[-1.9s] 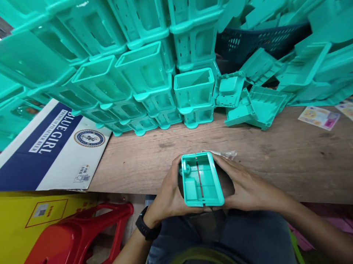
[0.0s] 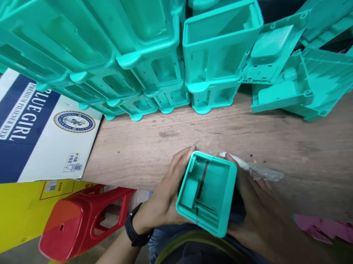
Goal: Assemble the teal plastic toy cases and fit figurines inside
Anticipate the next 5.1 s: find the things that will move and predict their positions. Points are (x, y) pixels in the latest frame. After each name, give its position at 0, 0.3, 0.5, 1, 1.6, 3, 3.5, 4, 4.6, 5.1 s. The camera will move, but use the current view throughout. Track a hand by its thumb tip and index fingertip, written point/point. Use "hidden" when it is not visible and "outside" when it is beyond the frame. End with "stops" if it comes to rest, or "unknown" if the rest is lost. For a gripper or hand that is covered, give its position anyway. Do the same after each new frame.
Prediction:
teal plastic toy case: (206, 193) (208, 191) (206, 190) (204, 182) (207, 187) (213, 190) (216, 189) (216, 188) (217, 186) (219, 185)
left hand: (211, 223)/(196, 155) (233, 253)/(189, 164) unknown
right hand: (209, 205)/(224, 159) (208, 205)/(229, 162) (211, 199)/(231, 166) (213, 187)/(235, 158) (203, 223)/(202, 205) (256, 163)/(213, 158) (254, 167)/(210, 160) (255, 162)/(212, 161) (253, 154)/(217, 161) (245, 169)/(229, 148)

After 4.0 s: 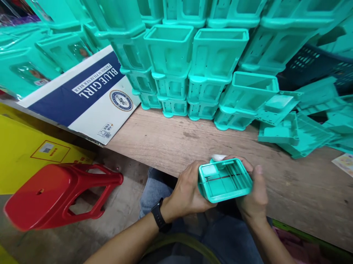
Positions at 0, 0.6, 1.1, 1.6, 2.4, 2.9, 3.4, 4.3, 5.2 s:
left hand: (219, 196)/(214, 171) (223, 195)/(213, 168) (223, 195)/(213, 169) (226, 194)/(214, 169) (224, 194)/(215, 171) (222, 194)/(214, 172) (220, 192)/(214, 176) (222, 190)/(212, 167) (229, 194)/(224, 162)
right hand: (259, 164)/(225, 161) (260, 158)/(229, 162) (253, 166)/(241, 154) (236, 196)/(234, 187) (246, 208)/(219, 205) (230, 202)/(218, 199) (216, 197)/(212, 199) (264, 154)/(229, 158) (237, 170)/(216, 160)

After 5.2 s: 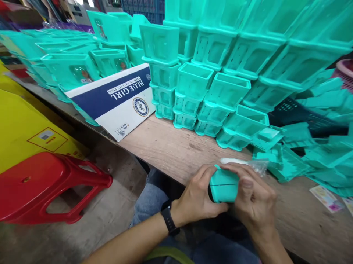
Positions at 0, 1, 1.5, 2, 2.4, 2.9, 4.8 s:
teal plastic toy case: (224, 186) (225, 184) (218, 182) (161, 131) (159, 127) stops
teal plastic case half: hidden hidden hidden hidden hidden (247, 191) (208, 170)
left hand: (227, 200)/(226, 171) (202, 168)/(207, 164) (206, 159)/(210, 160) (148, 115)/(150, 120) (183, 149)/(175, 135) (246, 181)/(240, 182) (209, 158)/(216, 155)
right hand: (238, 175)/(220, 168) (244, 188)/(258, 172) (245, 191)/(231, 175) (270, 166)/(260, 156) (329, 174)/(319, 175) (280, 190)/(264, 186) (318, 226)/(311, 223)

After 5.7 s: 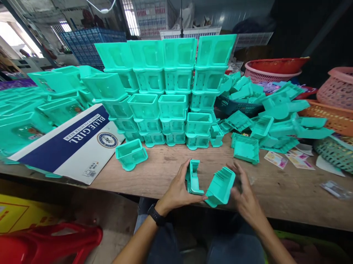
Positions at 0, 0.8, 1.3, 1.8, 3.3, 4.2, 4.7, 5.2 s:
teal plastic case half: (220, 186) (210, 183) (211, 185) (211, 185) (206, 184) (202, 190) (202, 192) (206, 192)
left hand: (208, 201)/(192, 158) (208, 208)/(194, 163) (208, 208)/(193, 163) (212, 207)/(197, 164) (217, 214)/(199, 170) (199, 198)/(190, 176) (199, 199)/(188, 176) (204, 201)/(191, 175)
right hand: (227, 183)/(233, 162) (214, 204)/(214, 162) (210, 206)/(216, 162) (207, 207)/(218, 165) (201, 199)/(216, 167) (201, 195)/(213, 179) (197, 198)/(209, 178) (199, 201)/(208, 180)

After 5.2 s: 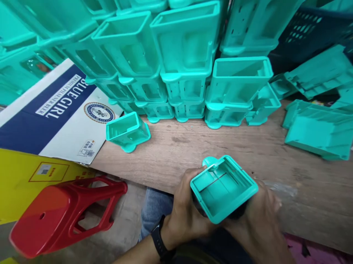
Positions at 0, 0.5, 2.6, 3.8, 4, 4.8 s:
left hand: (226, 212)/(209, 174) (225, 210)/(207, 171) (226, 207)/(210, 174) (228, 210)/(212, 175) (228, 210)/(211, 171) (221, 214)/(196, 165)
right hand: (216, 202)/(234, 178) (259, 154)/(217, 158) (248, 216)/(217, 206) (253, 160)/(225, 163) (258, 158)/(219, 162) (271, 165)/(234, 166)

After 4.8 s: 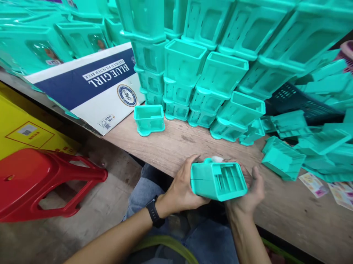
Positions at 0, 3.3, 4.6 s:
teal plastic case half: (217, 172) hidden (162, 155)
teal plastic case half: (220, 189) hidden (175, 158)

